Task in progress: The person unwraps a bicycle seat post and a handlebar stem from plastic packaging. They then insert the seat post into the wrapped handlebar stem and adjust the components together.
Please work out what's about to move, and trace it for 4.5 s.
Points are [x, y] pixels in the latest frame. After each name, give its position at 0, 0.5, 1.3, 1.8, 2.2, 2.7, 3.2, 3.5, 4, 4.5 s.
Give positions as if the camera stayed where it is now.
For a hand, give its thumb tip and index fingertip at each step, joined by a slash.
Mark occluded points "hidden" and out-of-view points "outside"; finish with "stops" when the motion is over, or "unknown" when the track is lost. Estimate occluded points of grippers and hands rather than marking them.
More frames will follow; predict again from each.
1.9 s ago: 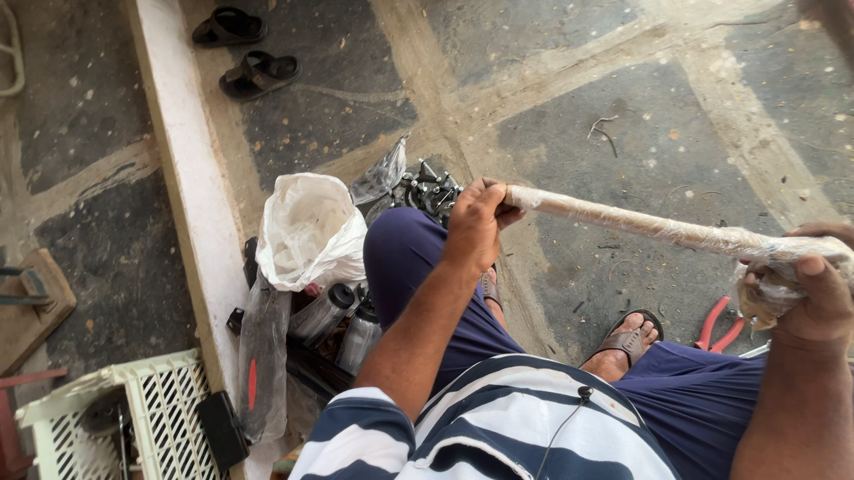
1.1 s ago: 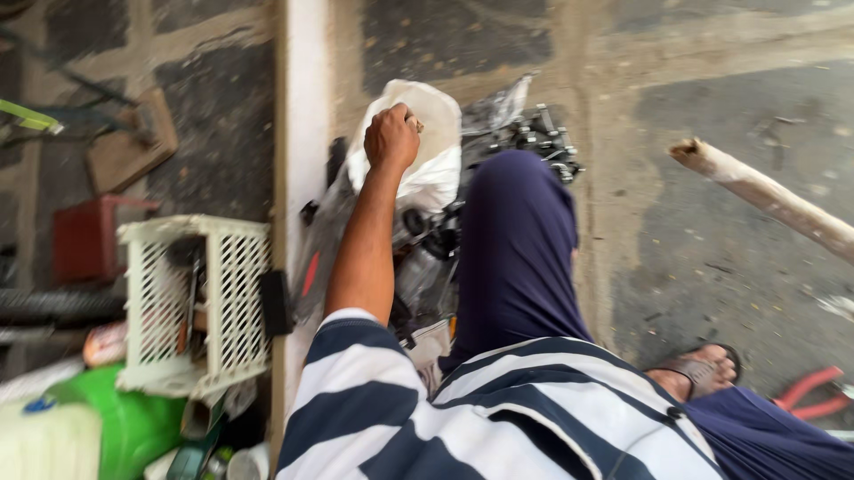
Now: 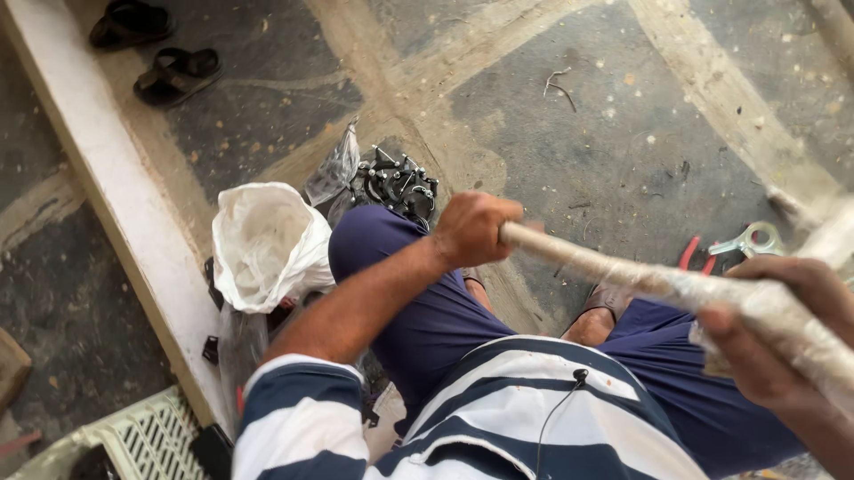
plastic-wrapped handlebar with stem: [761, 304] [751, 294] [730, 307] [703, 224] [741, 207] [721, 206] [721, 211] [730, 219] [756, 208] [762, 198]
strip of brown tape: hidden hidden hidden hidden hidden [533, 127] [527, 159] [529, 238] [556, 148] [540, 149]
left hand: [535, 225]/[514, 226] [547, 216]/[518, 221] [610, 274]/[597, 265] [627, 199]/[598, 195] [521, 200]/[518, 155] [520, 157]/[527, 151] [517, 166]/[525, 146] [538, 222]/[555, 223] [551, 175]/[541, 165] [548, 177]/[545, 140]
right hand: [700, 300]/[731, 278] [695, 300]/[718, 280] [651, 302]/[694, 263] [679, 228]/[689, 229] [759, 203]/[725, 218] [751, 193]/[705, 212] [744, 196]/[701, 216] [745, 207]/[699, 218] [768, 203]/[728, 206] [799, 194]/[748, 207]

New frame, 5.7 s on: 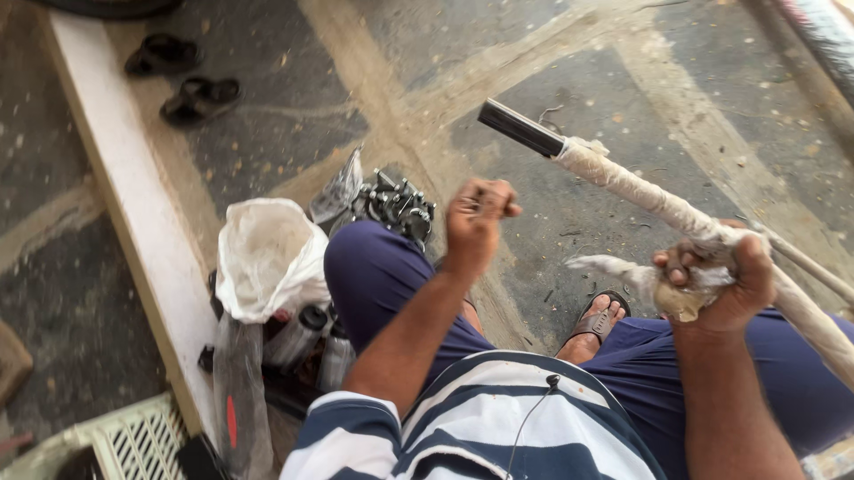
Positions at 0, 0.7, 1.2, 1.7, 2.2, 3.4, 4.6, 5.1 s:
plastic-wrapped handlebar with stem: [721, 239] [661, 249] [672, 393] [693, 380] [714, 321] [672, 296] [679, 219] [680, 221]
left hand: [502, 185]/[502, 197] [394, 219]/[367, 193] [530, 334]/[516, 310] [569, 339]/[582, 320] [629, 258]/[587, 258] [633, 267]/[615, 267] [542, 197]/[559, 180] [543, 198]/[544, 183]
right hand: [756, 248]/[710, 258] [675, 250]/[663, 250] [637, 382]/[669, 355] [655, 379]/[683, 340] [680, 334]/[715, 315] [638, 285]/[670, 280] [699, 207]/[673, 218] [708, 208]/[666, 223]

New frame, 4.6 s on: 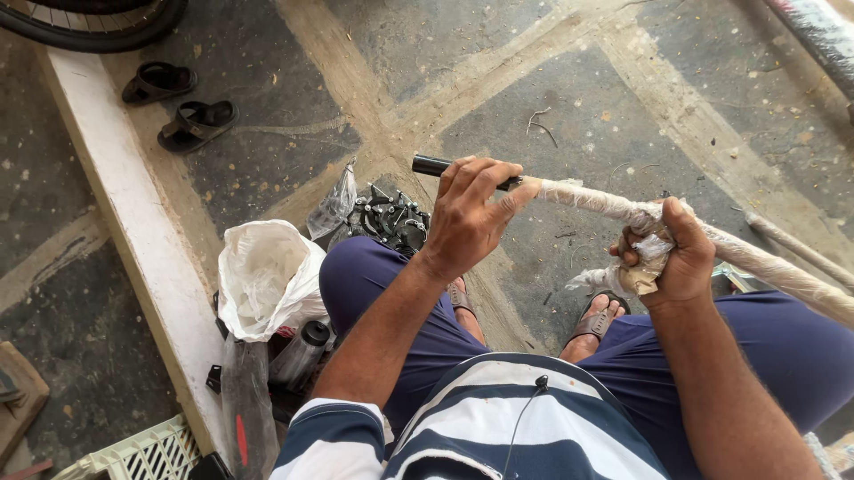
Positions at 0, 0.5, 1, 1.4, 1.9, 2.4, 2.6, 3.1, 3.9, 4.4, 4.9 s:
plastic-wrapped handlebar with stem: [654, 217] [655, 219] [650, 230] [659, 234] [655, 228] [691, 216] [679, 220] [672, 232] [646, 228] [644, 244] [675, 220]
piece of brown tape: hidden [534, 183] [535, 229] [514, 234] [526, 199] [523, 198] hidden hidden hidden hidden hidden
left hand: [519, 204]/[532, 187] [519, 205]/[519, 190] [530, 233]/[538, 224] [514, 220]/[522, 227] [530, 194]/[534, 192] [523, 200]/[534, 201] [522, 192]/[533, 179] [547, 190]/[545, 199] [520, 209]/[534, 172] [482, 146]/[481, 154] [523, 199]/[540, 196]
right hand: [675, 204]/[651, 216] [685, 204]/[645, 221] [672, 212]/[635, 226] [661, 227]/[636, 223] [662, 222]/[644, 218] [722, 206]/[676, 218] [715, 213]/[684, 220] [663, 226]/[659, 227] [651, 224]/[642, 221] [628, 249]/[639, 234] [706, 211]/[661, 230]

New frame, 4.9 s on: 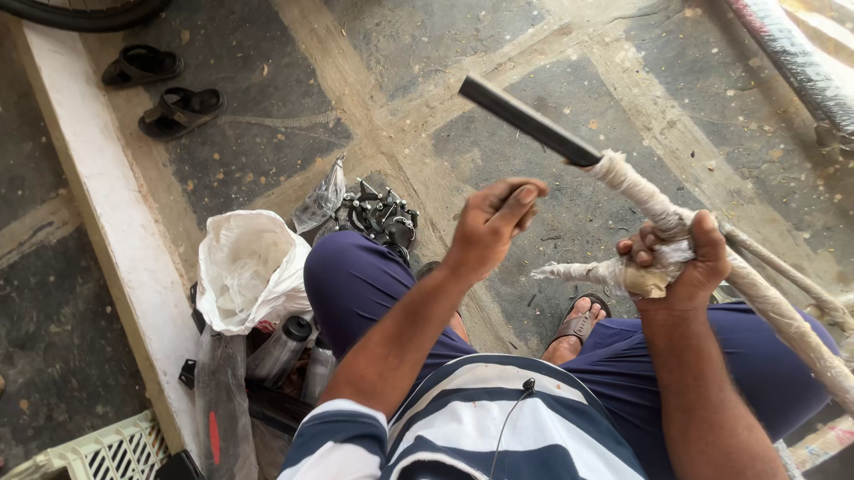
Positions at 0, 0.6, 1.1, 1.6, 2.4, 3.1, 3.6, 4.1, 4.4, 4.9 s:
plastic-wrapped handlebar with stem: [678, 224] [663, 229] [679, 217] [605, 214] [560, 258] [527, 177] [510, 151] [520, 182] [517, 192] [509, 222]
small wad of white plastic wrap: hidden hidden hidden hidden [597, 228] [558, 160] [542, 138] [549, 149] [556, 141] [575, 163]
left hand: [530, 195]/[547, 193] [545, 181]/[557, 183] [404, 191]/[412, 190] [295, 253]/[267, 239] [636, 257]/[637, 234] [594, 175]/[593, 158] [567, 170]/[561, 142] [547, 171]/[546, 147] [556, 182]/[534, 169] [573, 222]/[547, 207]
right hand: [709, 216]/[664, 233] [683, 228]/[654, 231] [643, 206]/[667, 204] [573, 223]/[595, 202] [528, 229]/[527, 205] [544, 197]/[551, 97] [505, 129]/[533, 78] [500, 165]/[509, 126] [519, 195]/[542, 129] [562, 204]/[560, 183]

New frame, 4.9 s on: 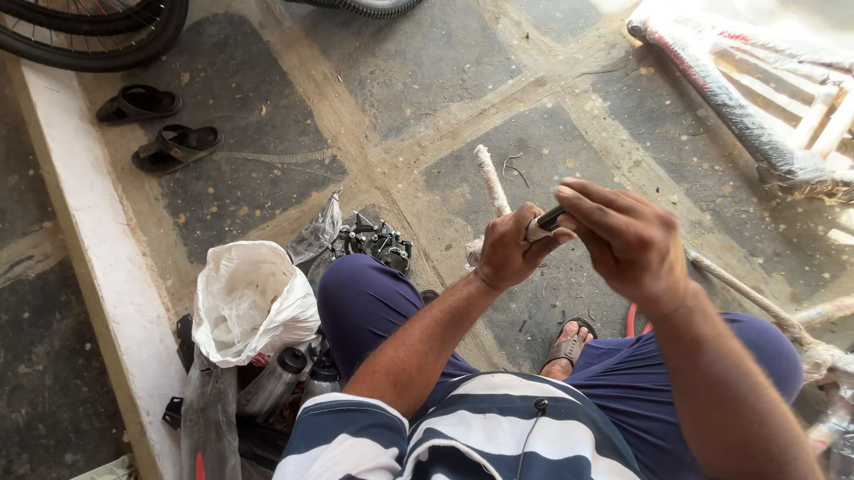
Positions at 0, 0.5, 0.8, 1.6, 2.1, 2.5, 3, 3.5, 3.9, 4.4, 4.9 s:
plastic-wrapped handlebar with stem: [514, 237] [515, 239] [516, 241] [532, 247] [496, 255] [500, 241] [513, 225] [565, 256] [627, 234] [674, 224] [706, 213]
small wad of white plastic wrap: [571, 184] [596, 205] hidden hidden hidden hidden hidden hidden hidden hidden hidden
left hand: [567, 238]/[541, 227] [568, 243]/[540, 234] [569, 244]/[543, 234] [524, 208]/[538, 210] [417, 211]/[426, 219] [249, 284]/[202, 275] [519, 236]/[510, 225] [479, 102]/[536, 123] outside/[591, 18] outside/[671, 19] [751, 9]/[739, 22]
right hand: [567, 217]/[565, 198] [608, 205]/[613, 188] [581, 224]/[583, 209] [542, 216]/[544, 198] [554, 211]/[556, 200] [567, 184]/[573, 178] [534, 200]/[539, 177] [653, 226]/[532, 212] [723, 226]/[636, 237] [766, 282]/[668, 245] [805, 230]/[721, 229]

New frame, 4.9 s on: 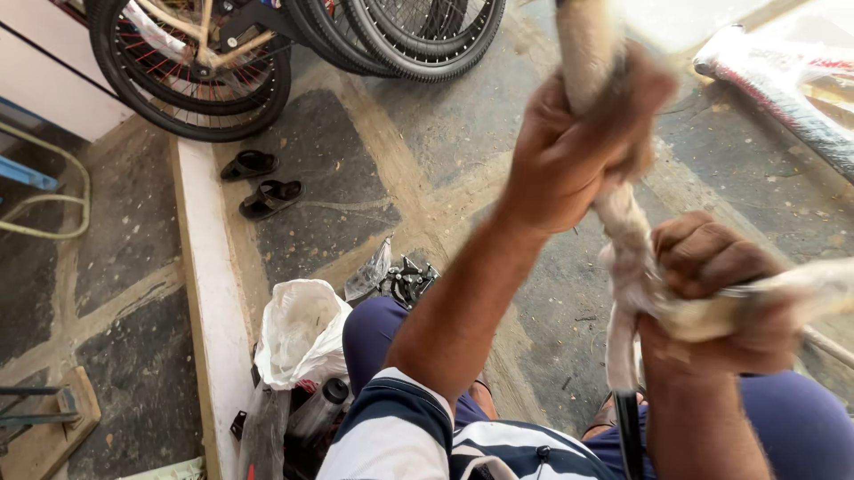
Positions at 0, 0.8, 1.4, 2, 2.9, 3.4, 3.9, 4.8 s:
plastic-wrapped handlebar with stem: [638, 280] [627, 262] [605, 318] [604, 297] [596, 285] [600, 275] [599, 270] [616, 265]
left hand: [627, 99]/[645, 104] [610, 109]/[629, 101] [546, 84]/[561, 113] [493, 78]/[538, 94] [507, 71]/[527, 88] [483, 123]/[436, 81] [461, 123]/[482, 115] [475, 130]/[481, 104]
right hand: [750, 304]/[682, 298] [779, 242]/[688, 275] [748, 277]/[674, 316] [694, 300]/[639, 303] [575, 297]/[583, 297] [563, 295]/[580, 292] [545, 299]/[578, 298] [564, 278]/[588, 286]

